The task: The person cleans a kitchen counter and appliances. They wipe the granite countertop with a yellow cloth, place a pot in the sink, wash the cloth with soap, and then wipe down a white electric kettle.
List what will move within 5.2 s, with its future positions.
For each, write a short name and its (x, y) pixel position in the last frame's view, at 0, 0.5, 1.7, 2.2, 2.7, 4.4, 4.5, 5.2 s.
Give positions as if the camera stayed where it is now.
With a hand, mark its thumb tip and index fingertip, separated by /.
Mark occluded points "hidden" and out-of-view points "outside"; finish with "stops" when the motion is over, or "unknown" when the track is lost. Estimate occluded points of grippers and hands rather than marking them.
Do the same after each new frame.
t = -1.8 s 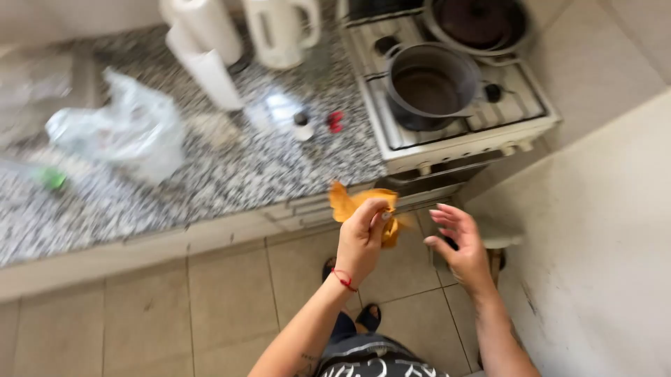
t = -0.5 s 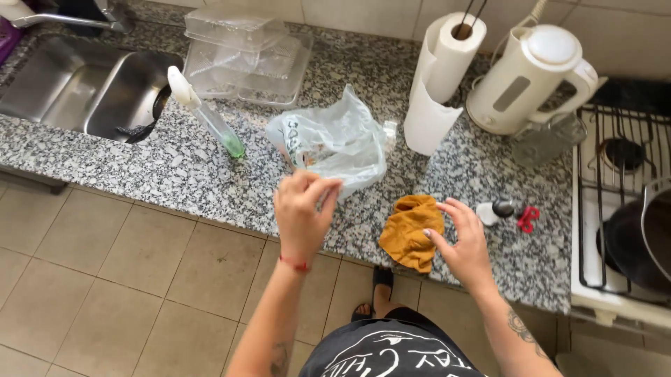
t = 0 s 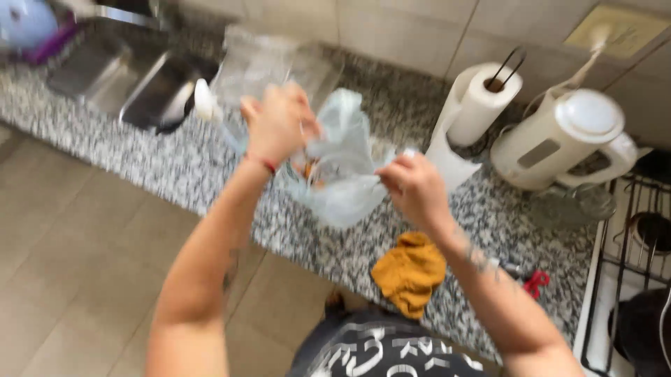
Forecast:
yellow cloth: (409, 272) (409, 272) (409, 272) (409, 272) (409, 272) (462, 307) (489, 322) (562, 269)
pale plastic bag: (338, 162) (332, 163) outside outside outside stops
red can opener: (536, 284) (536, 284) (536, 284) (536, 284) (536, 284) (536, 284) (536, 284) (532, 258)
left hand: (316, 127)/(309, 134) (290, 103)/(289, 108) outside outside outside (427, 210)/(408, 178) (474, 240)/(467, 220) (556, 249)/(566, 240)
right hand: (380, 176)/(380, 175) (365, 166)/(355, 158) outside outside outside (459, 312)/(463, 283) (484, 327)/(483, 295) (549, 252)/(557, 232)

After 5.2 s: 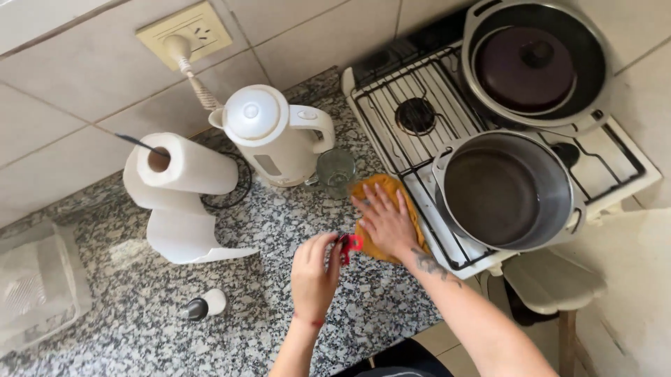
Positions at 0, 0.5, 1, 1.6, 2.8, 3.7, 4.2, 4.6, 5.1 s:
yellow cloth: (386, 216) (422, 272) outside (281, 342) outside outside outside outside outside
red can opener: (348, 247) (303, 363) outside outside outside outside outside outside outside
left hand: (341, 246)/(338, 235) (290, 373)/(286, 356) outside outside outside outside outside outside/(374, 353) outside/(377, 376)
right hand: (360, 221)/(353, 199) (398, 278)/(410, 249) outside (255, 376)/(238, 346) outside outside outside outside outside

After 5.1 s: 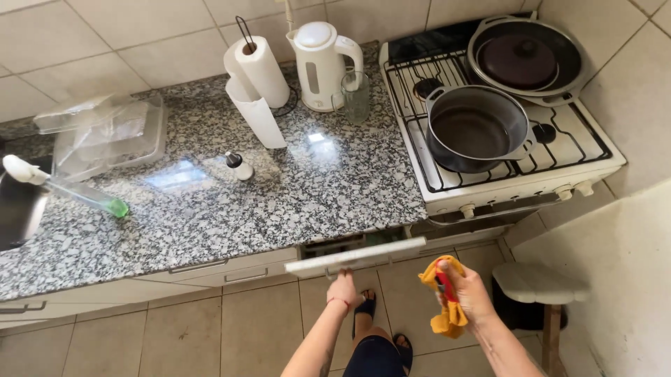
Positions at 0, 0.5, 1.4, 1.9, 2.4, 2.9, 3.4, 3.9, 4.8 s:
yellow cloth: (446, 295) (407, 277) (488, 289) (477, 264) (462, 285) (457, 304) (460, 307) (454, 285) (393, 174)
red can opener: (446, 287) (418, 294) (385, 303) (391, 300) (391, 300) (391, 300) (391, 300) (391, 300) hidden
white cutlery drawer: (355, 258) (369, 327) (369, 327) (369, 327) (369, 327) (369, 327) (369, 327) (369, 327) hidden
metal whisk: hidden hidden (379, 274) (385, 267) (384, 245) (393, 244) (387, 244) hidden hidden
left hand: (363, 295)/(349, 271) (404, 296)/(402, 311) (379, 310)/(371, 301) (377, 289)/(369, 288) (392, 261)/(385, 267) (400, 269)/(406, 266) (392, 268)/(392, 268) (405, 257)/(408, 255) (395, 187)/(394, 160)
right hand: (442, 263)/(435, 270) (388, 276)/(402, 285) (497, 255)/(491, 266) (486, 232)/(481, 244) (461, 253)/(460, 261) (442, 288)/(446, 288) (443, 289)/(448, 290) (441, 266)/(444, 268) (415, 161)/(410, 159)

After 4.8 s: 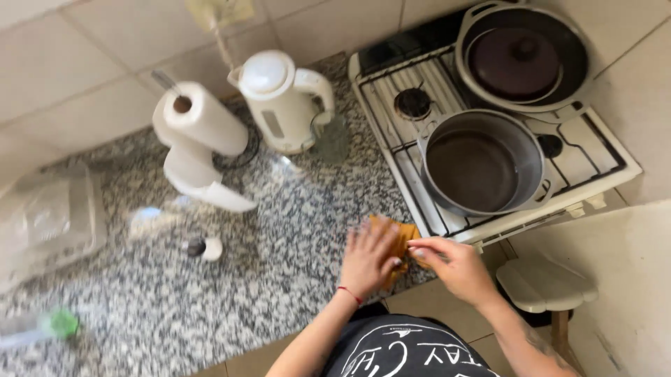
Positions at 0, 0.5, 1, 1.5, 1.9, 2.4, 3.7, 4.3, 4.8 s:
yellow cloth: (392, 249) (321, 211) (313, 213) stops
gray two-handled pot: (482, 164) (478, 162) (476, 166) (463, 171) (410, 201) (254, 351) outside outside outside
left hand: (395, 257)/(388, 225) (323, 215)/(321, 195) (454, 176)/(414, 166) (445, 197)/(412, 167) (396, 262)/(352, 229) outside outside outside outside
right hand: (422, 250)/(413, 243) (523, 178)/(549, 179) (525, 193)/(529, 192) (523, 191)/(525, 187) (470, 209)/(468, 206) (294, 345)/(294, 335) outside outside outside

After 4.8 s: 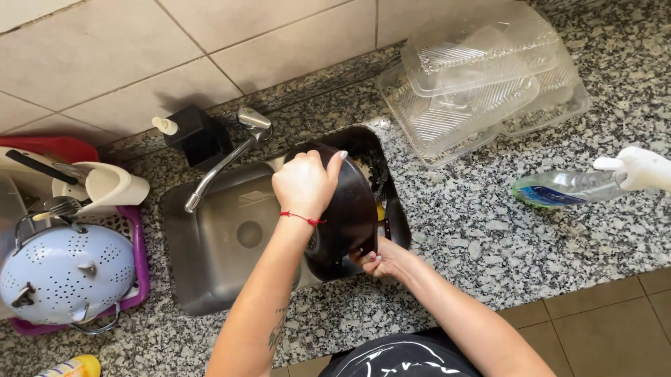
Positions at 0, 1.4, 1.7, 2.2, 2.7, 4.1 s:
gray two-handled pot: (338, 213) (350, 189) (341, 186) stops
left hand: (343, 155)/(314, 168) (271, 351)/(277, 335) (301, 318)/(307, 307) (463, 297)/(463, 287) outside outside
right hand: (353, 246)/(358, 245) (374, 226)/(389, 208) (368, 223)/(386, 201) (599, 265)/(588, 252) outside outside

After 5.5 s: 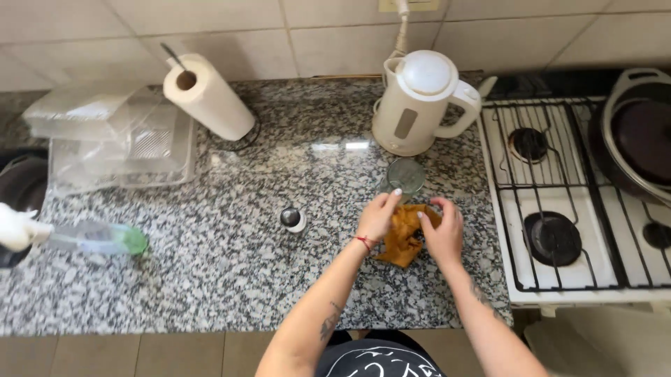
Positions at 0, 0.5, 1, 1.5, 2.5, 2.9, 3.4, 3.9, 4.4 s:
yellow cloth: (406, 232) (380, 260) (255, 266) (104, 275) (75, 257) (48, 261) outside outside outside
clear glass mug: (405, 177) (309, 317) outside outside (15, 187) outside outside stops
left hand: (400, 191)/(396, 207) (290, 324)/(263, 351) outside outside outside/(9, 209) outside outside outside outside
right hand: (416, 213)/(431, 198) (364, 280)/(368, 268) (219, 313)/(212, 290) (53, 322)/(30, 305) outside outside outside outside outside

